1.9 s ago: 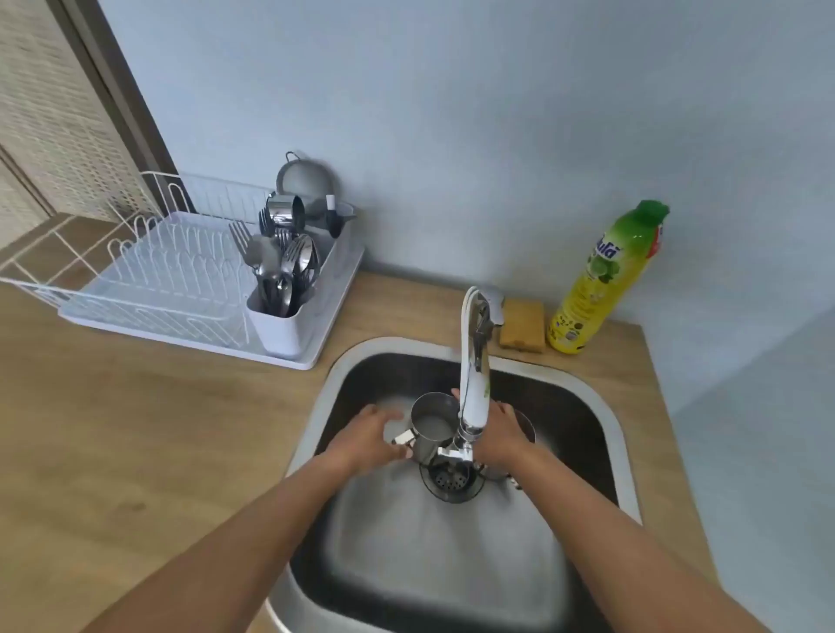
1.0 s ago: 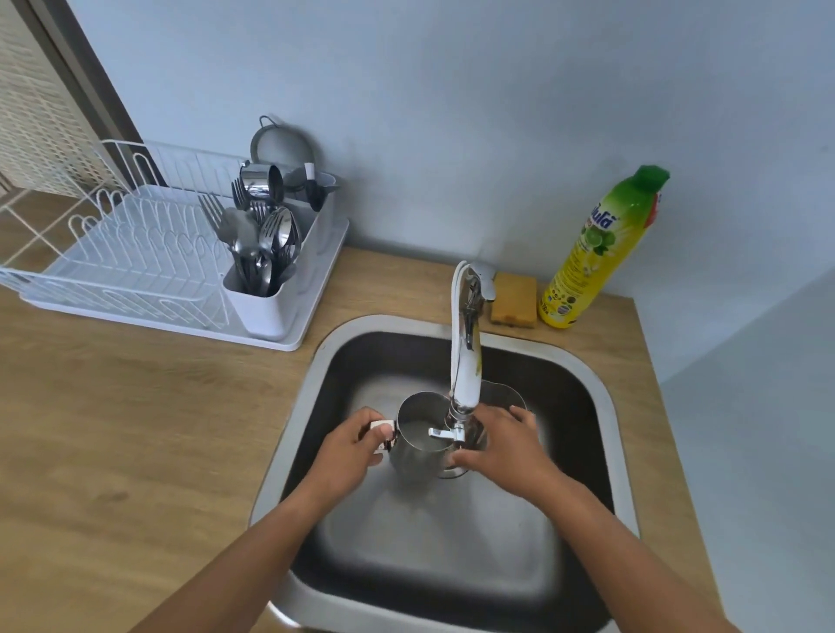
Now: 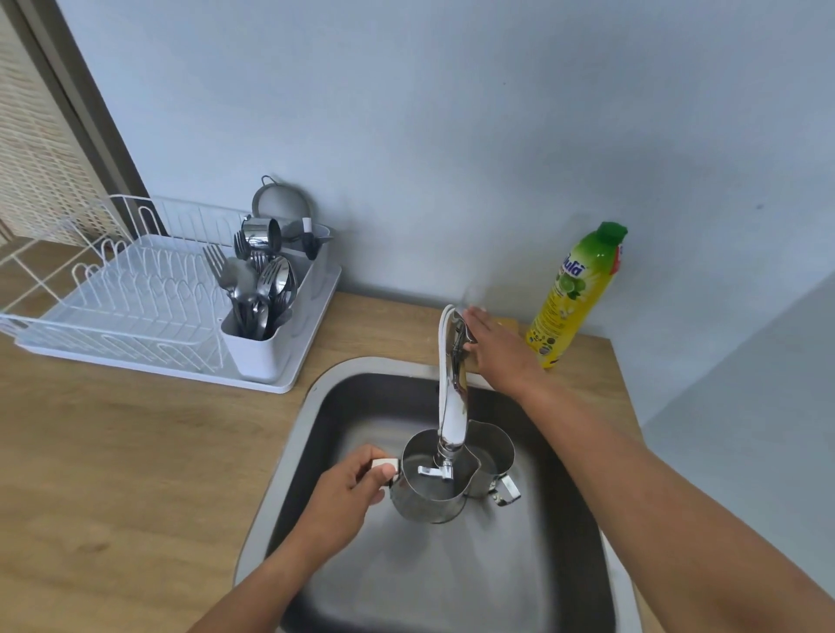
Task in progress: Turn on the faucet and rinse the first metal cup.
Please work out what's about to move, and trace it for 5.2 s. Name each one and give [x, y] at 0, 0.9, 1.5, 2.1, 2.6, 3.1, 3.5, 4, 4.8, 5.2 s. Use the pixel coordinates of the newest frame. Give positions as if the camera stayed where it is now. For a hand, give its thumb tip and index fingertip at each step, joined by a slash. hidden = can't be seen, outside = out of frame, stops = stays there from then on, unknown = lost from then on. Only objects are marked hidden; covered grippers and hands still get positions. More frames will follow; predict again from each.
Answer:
steel pitcher cup with handle: [433, 478] [433, 483] [430, 490] [454, 502] [458, 477] [406, 506] [416, 520] [426, 509] [401, 515] [429, 489]
left hand: [389, 465]/[396, 472] [393, 470]/[401, 472] [386, 474]/[392, 482] [406, 502]/[411, 511] [414, 489]/[415, 492] [378, 475]/[376, 482] [377, 492]/[374, 505] [384, 499]/[381, 510] [369, 488]/[363, 498] [387, 502]/[379, 509]
right hand: [470, 342]/[465, 304] [470, 333]/[461, 303] [481, 347]/[481, 309] [444, 546]/[471, 466] [461, 507]/[480, 440] [410, 547]/[421, 491] [410, 543]/[431, 489] [425, 532]/[443, 469] [410, 539]/[425, 487] [433, 523]/[448, 455]

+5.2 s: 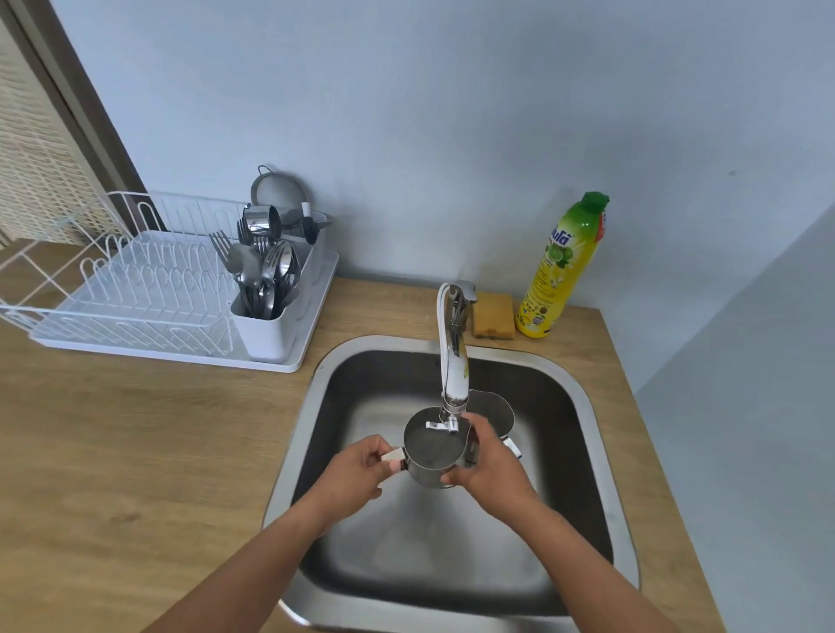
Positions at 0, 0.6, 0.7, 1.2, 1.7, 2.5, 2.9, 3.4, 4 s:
steel pitcher cup with handle: [436, 448] [412, 415] [404, 424] [427, 485] [464, 431] [417, 475] [435, 480] [435, 493] [432, 496]
left hand: [398, 463]/[390, 470] [389, 426]/[379, 435] [382, 420]/[374, 427] [377, 447]/[382, 464] [421, 450]/[429, 454] [380, 431]/[381, 445] [393, 450]/[392, 462] [391, 447]/[394, 463] [393, 462]/[388, 483]
right hand: [442, 479]/[452, 417] [423, 454]/[440, 399] [410, 467]/[425, 418] [423, 483]/[446, 445] [461, 466]/[476, 400] [431, 489]/[443, 451] [440, 491]/[452, 440] [437, 466]/[448, 457] [445, 441]/[448, 475]

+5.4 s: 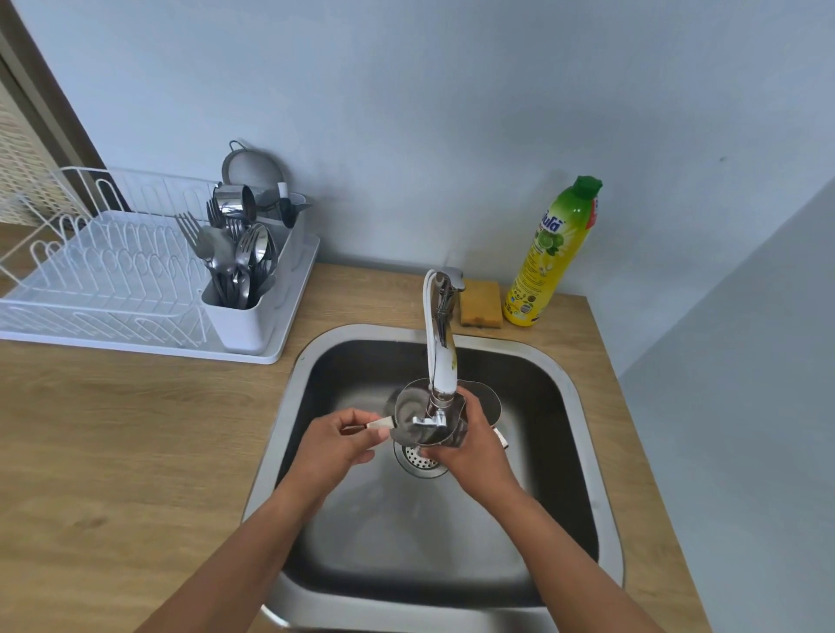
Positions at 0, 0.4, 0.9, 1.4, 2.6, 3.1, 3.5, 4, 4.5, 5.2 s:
steel pitcher cup with handle: [425, 412] [389, 436] [424, 484] [460, 437] [409, 477] [458, 447] [452, 413] [397, 429] [420, 480] [419, 472]
left hand: [387, 431]/[384, 427] [376, 414]/[367, 422] [378, 438]/[380, 457] [408, 436]/[415, 440] [370, 439]/[372, 451] [409, 455]/[413, 455] [400, 431]/[406, 426] [362, 418]/[368, 420] [366, 448]/[374, 456] [376, 446]/[380, 455]
right hand: [416, 457]/[443, 389] [390, 476]/[413, 434] [415, 482]/[443, 459] [450, 459]/[483, 400] [419, 496]/[433, 451] [463, 471]/[478, 409] [458, 442]/[474, 389] [407, 467]/[424, 415] [416, 494]/[443, 443] [422, 487]/[439, 431]

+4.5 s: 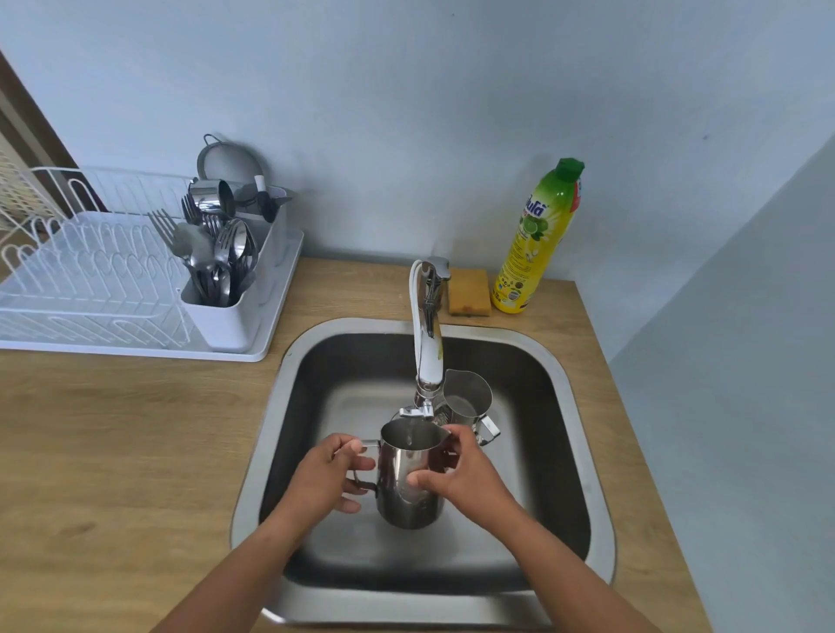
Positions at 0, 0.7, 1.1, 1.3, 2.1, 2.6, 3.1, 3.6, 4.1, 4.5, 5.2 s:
steel pitcher cup with handle: [411, 471] [410, 463] [410, 457] [412, 463] [414, 466] [413, 469] [415, 465] [425, 450] [429, 412] [412, 406] [395, 465]
left hand: [356, 442]/[365, 449] [366, 439]/[371, 448] [363, 440]/[369, 447] [364, 436]/[368, 445] [352, 433]/[368, 445] [365, 436]/[370, 462] [370, 428]/[371, 450] [378, 432]/[381, 443] [387, 432]/[393, 432] [377, 423]/[382, 422] [355, 414]/[359, 431]
right hand: [407, 485]/[434, 433] [414, 477]/[430, 422] [416, 472]/[431, 418] [416, 471]/[432, 417] [411, 431]/[426, 425] [413, 417]/[418, 438] [396, 423]/[417, 411] [404, 449]/[432, 400] [424, 453]/[439, 381] [414, 443]/[437, 381] [394, 466]/[425, 436]

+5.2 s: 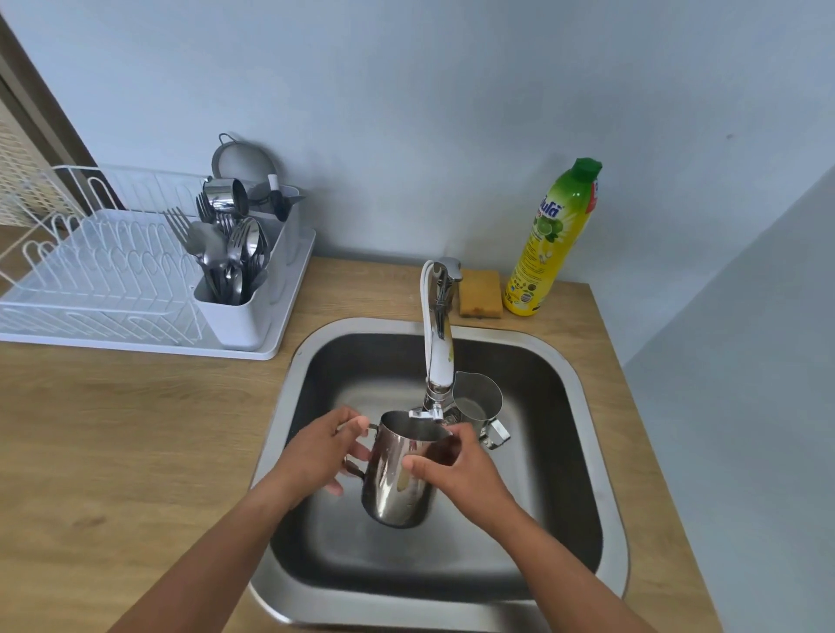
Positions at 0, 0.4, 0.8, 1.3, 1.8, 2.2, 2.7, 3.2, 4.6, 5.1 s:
steel pitcher cup with handle: [403, 467] [444, 458] [451, 420] [423, 409] [424, 446] [417, 440] [417, 436] [429, 449] [422, 464] [393, 429]
left hand: [364, 415]/[367, 432] [397, 434]/[402, 450] [404, 424]/[410, 429] [392, 423]/[395, 415] [387, 436]/[378, 441] [382, 431]/[373, 433] [379, 421]/[375, 423] [387, 429]/[389, 434] [378, 449]/[386, 465] [357, 418]/[360, 426]
right hand: [403, 468]/[434, 439] [426, 452]/[456, 400] [446, 448]/[464, 386] [433, 451]/[441, 387] [432, 474]/[445, 424] [431, 463]/[437, 415] [428, 450]/[438, 403] [444, 446]/[450, 409] [436, 415]/[433, 430] [485, 416]/[481, 402]

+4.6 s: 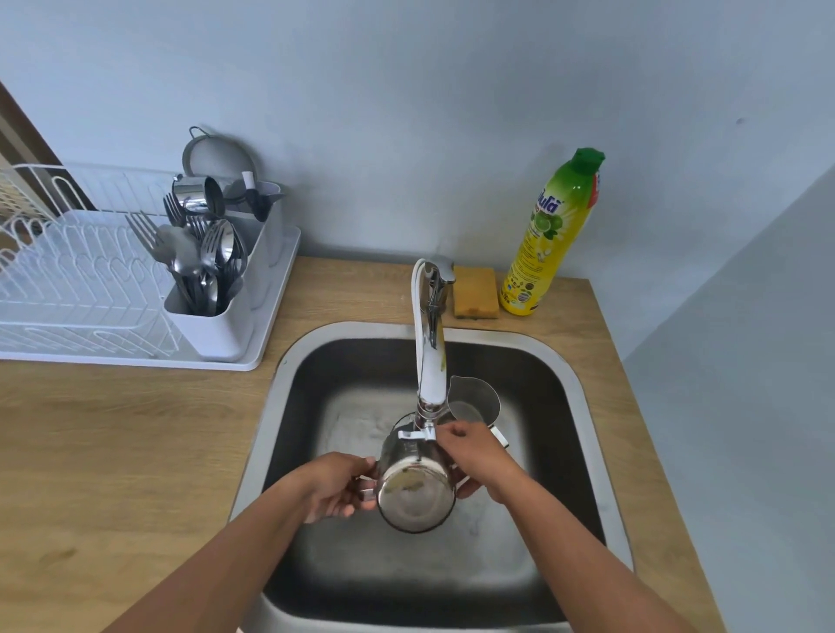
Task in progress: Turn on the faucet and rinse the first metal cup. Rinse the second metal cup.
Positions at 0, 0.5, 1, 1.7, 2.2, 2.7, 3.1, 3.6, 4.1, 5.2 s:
steel pitcher cup with handle: [416, 479] [385, 443] [357, 408] stops
steel pitcher cup with handle: [472, 405] [472, 405] [470, 419] [436, 469] [432, 479] [442, 464] [417, 497] [443, 514] [434, 444] [439, 518]
left hand: [370, 462]/[379, 479] [347, 430]/[350, 439] [333, 427]/[332, 433] [380, 483]/[368, 443] [422, 495]/[412, 436] [427, 477]/[417, 420] [418, 478]/[398, 437] [427, 494]/[411, 465] [420, 464]/[407, 407] [418, 508]/[399, 467]
right hand: [430, 426]/[428, 441] [482, 425]/[477, 409] [488, 436]/[486, 444] [474, 464]/[463, 476] [473, 465]/[471, 475] [482, 451]/[476, 457] [466, 451]/[458, 459] [478, 450]/[480, 460] [479, 437]/[475, 446] [474, 454]/[482, 468]

